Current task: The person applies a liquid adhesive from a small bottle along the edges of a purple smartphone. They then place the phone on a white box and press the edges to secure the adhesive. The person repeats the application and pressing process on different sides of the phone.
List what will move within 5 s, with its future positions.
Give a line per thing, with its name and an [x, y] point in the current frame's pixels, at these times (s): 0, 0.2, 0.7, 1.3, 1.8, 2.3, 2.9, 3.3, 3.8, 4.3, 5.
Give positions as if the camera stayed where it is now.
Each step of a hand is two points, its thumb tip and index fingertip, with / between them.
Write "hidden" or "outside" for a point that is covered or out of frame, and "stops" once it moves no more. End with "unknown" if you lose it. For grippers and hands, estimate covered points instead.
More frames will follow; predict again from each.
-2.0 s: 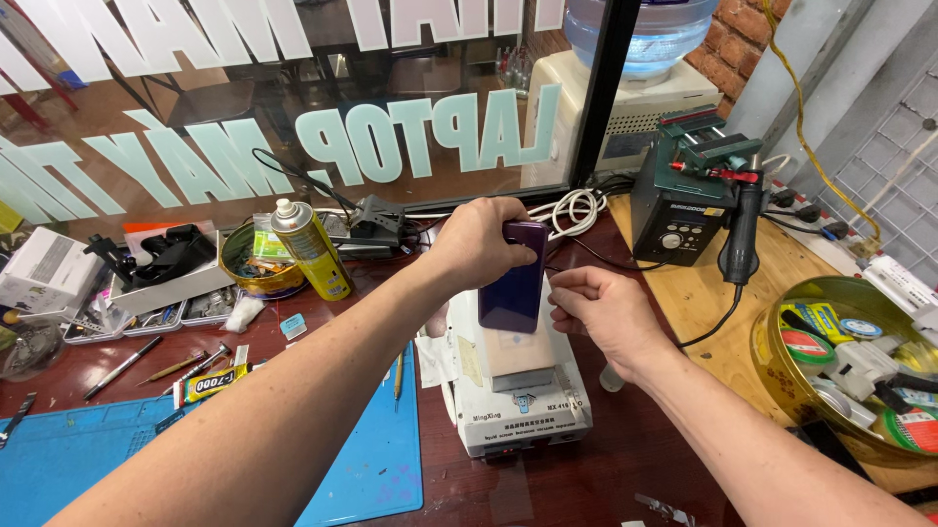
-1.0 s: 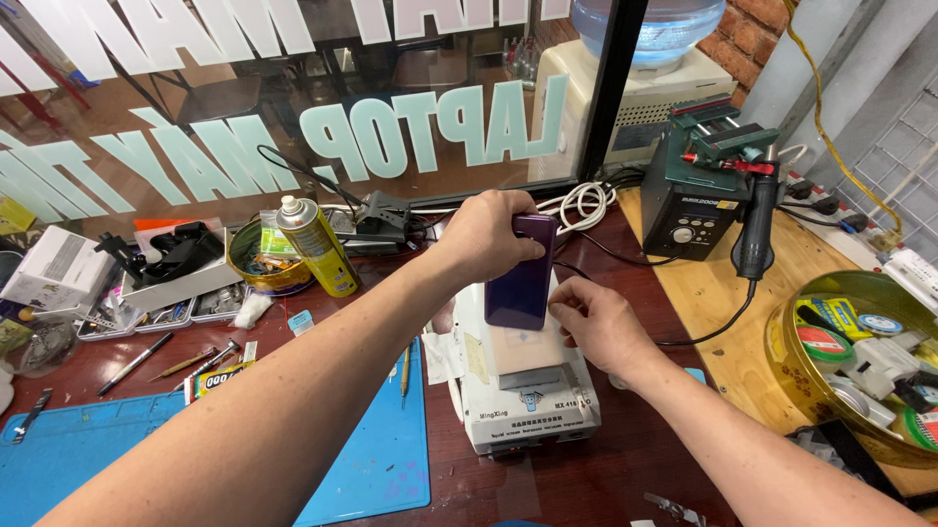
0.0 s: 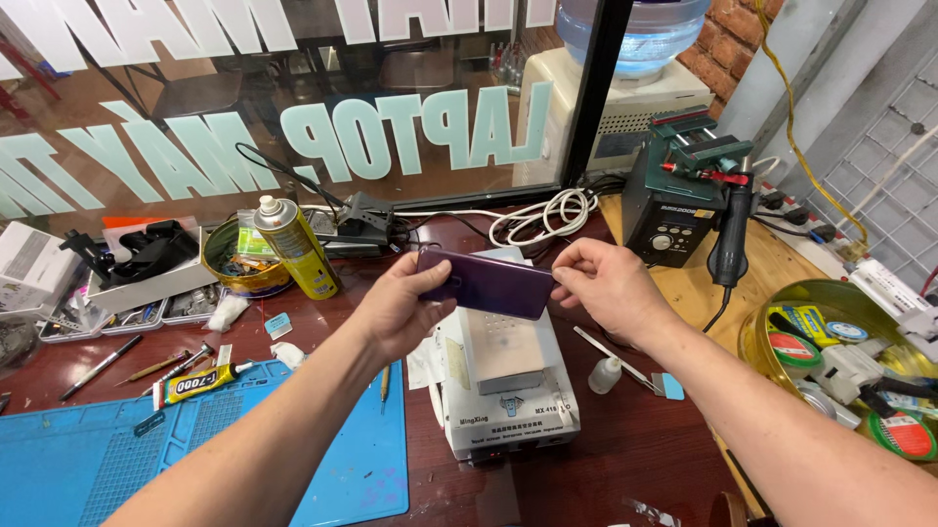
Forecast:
purple smartphone: [487, 284] [484, 303] [487, 303] [488, 300] [487, 300] [487, 302] [481, 304] stops
left hand: [447, 263]/[442, 259] [446, 298]/[440, 293] [452, 313]/[457, 283] [505, 294]/[501, 281] [505, 296]/[503, 280] [503, 295]/[509, 274] [512, 308]/[504, 287] stops
right hand: [558, 272]/[556, 274] [557, 280]/[551, 279] [562, 277]/[556, 277] [560, 274]/[555, 271] [562, 269]/[553, 262] [555, 279]/[551, 282] [552, 285]/[549, 289] [551, 287]/[548, 291] [551, 287]/[546, 292] [551, 286]/[548, 293] [569, 259]/[562, 259]

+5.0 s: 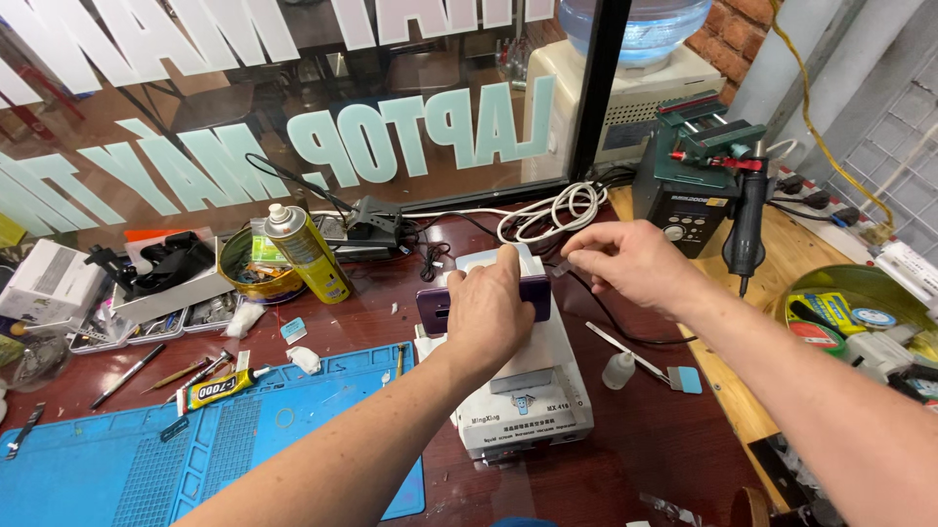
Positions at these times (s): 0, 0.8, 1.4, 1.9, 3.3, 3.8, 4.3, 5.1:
thin clear plastic pry card: [560, 268] hidden hidden [554, 288] hidden hidden hidden hidden
right hand: [575, 258]/[568, 258] [550, 266]/[546, 270] [558, 276]/[554, 271] [562, 293]/[558, 292] [559, 298]/[558, 296] stops

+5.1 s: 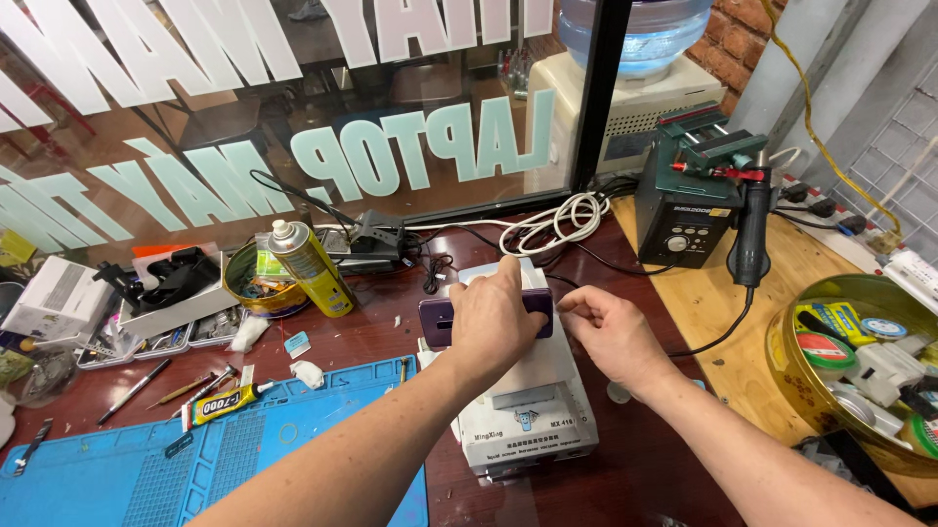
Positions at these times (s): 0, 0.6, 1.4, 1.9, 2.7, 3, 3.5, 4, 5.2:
small translucent dropper bottle: [619, 392] [619, 392] [619, 392] [619, 392] [619, 392] [619, 392] [619, 392] [619, 392] [593, 302]
left hand: [538, 317]/[513, 289] [542, 316]/[510, 293] [494, 290]/[504, 289] [496, 292]/[513, 288] [505, 331]/[520, 286] [506, 330]/[521, 285] [514, 316]/[519, 283] [523, 342]/[516, 295] [525, 343]/[515, 296]
right hand: [561, 316]/[559, 314] [558, 317]/[557, 314] [553, 313]/[549, 318] [552, 314]/[549, 318] [546, 307]/[546, 311] [551, 308]/[552, 313] [551, 307]/[553, 313] [661, 398]/[646, 356] [577, 314]/[590, 293]

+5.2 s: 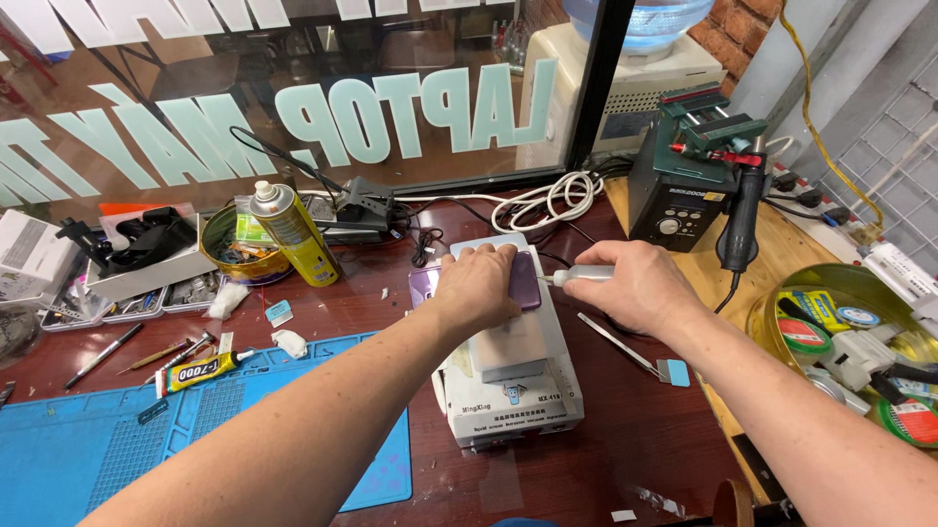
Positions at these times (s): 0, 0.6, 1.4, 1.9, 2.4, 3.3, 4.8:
purple smartphone: [475, 285] [476, 286] [473, 291] [476, 296] [474, 298] [477, 298] [503, 241]
small translucent dropper bottle: [586, 275] [586, 276] [612, 360] [609, 369] stops
thin clear plastic pry card: hidden hidden hidden [571, 295] hidden hidden [504, 214]
left hand: [515, 316]/[507, 269] [514, 315]/[507, 271] [509, 313]/[506, 266] [514, 314]/[517, 274] [508, 308]/[517, 275] [510, 310]/[516, 278] [523, 248]/[491, 216]
right hand: [570, 288]/[583, 267] [569, 289]/[583, 267] [609, 361]/[623, 340] [582, 292]/[581, 280] [550, 288]/[550, 295] [548, 308]/[553, 303] [522, 217]/[514, 210]

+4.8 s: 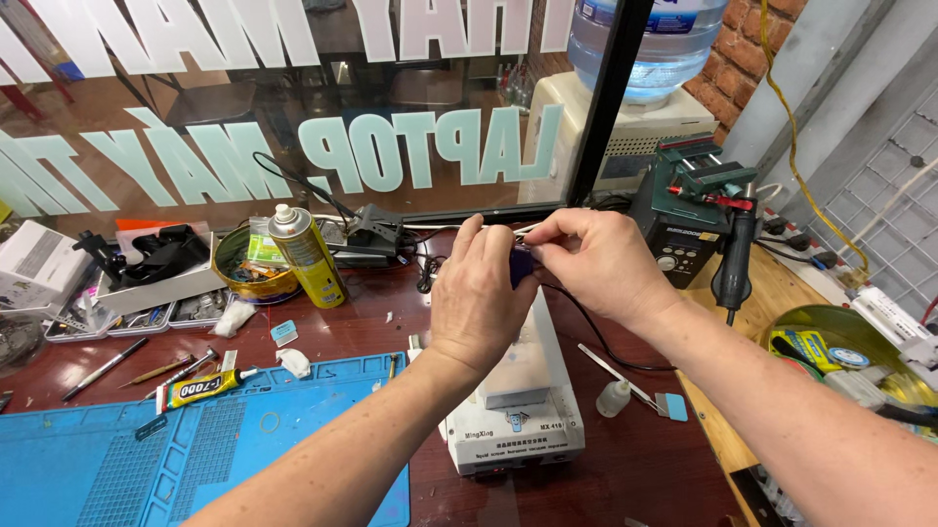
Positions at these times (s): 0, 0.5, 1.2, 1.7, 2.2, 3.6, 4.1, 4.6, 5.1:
purple smartphone: [519, 268] [514, 266] [514, 262] [522, 268] [525, 267] [509, 287] [516, 285] [520, 280] [476, 243]
left hand: [537, 276]/[509, 244] [538, 274]/[505, 232] [531, 269]/[510, 235] [521, 283]/[520, 249] [528, 285]/[521, 246] [506, 258]/[511, 235] [528, 278]/[528, 241] [523, 290]/[527, 236] [434, 207]/[437, 201]
right hand: [538, 247]/[530, 240] [532, 244]/[522, 235] [537, 250]/[531, 242] [541, 264]/[537, 258] [546, 257]/[543, 255] [543, 259]/[541, 254] [548, 261]/[544, 254] [545, 261]/[542, 254] [584, 299]/[578, 289]

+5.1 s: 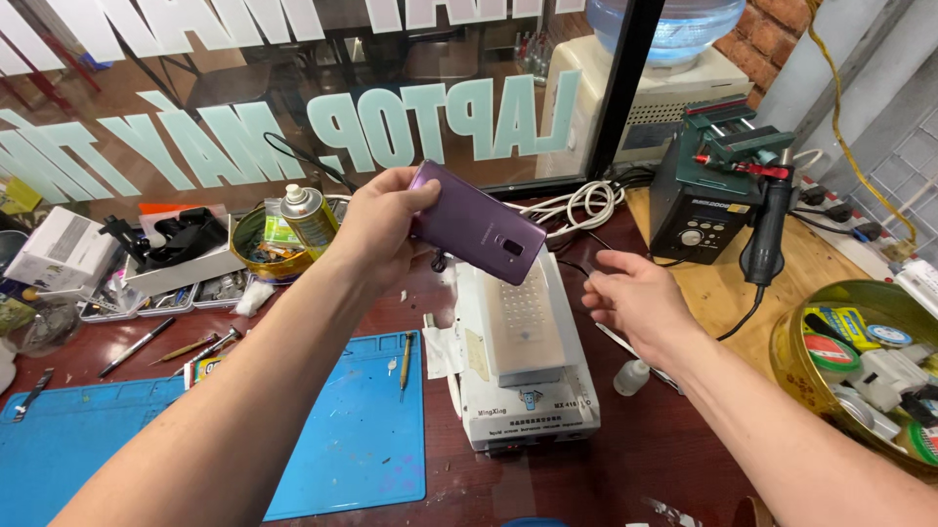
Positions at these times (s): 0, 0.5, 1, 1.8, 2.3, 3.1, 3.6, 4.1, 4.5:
purple smartphone: [476, 222] [513, 262] [519, 297] [508, 304] [502, 290] [504, 306] stops
flat white tissue: [441, 353] [441, 353] [441, 353] [441, 353] [441, 353] [441, 353] [441, 353] [432, 345] [337, 346]
left hand: [432, 185]/[436, 179] [453, 203]/[471, 191] [489, 265]/[492, 249] [476, 297]/[471, 298] [455, 279]/[475, 281] [378, 356]/[382, 365] [443, 370]/[445, 374] [421, 360]/[417, 359] [318, 343]/[317, 340]
right hand: [592, 278]/[586, 268] [543, 246]/[519, 297] [530, 289]/[542, 305] [520, 259]/[533, 260] [457, 303]/[457, 234] [485, 307]/[519, 284] [484, 307]/[514, 279] stops

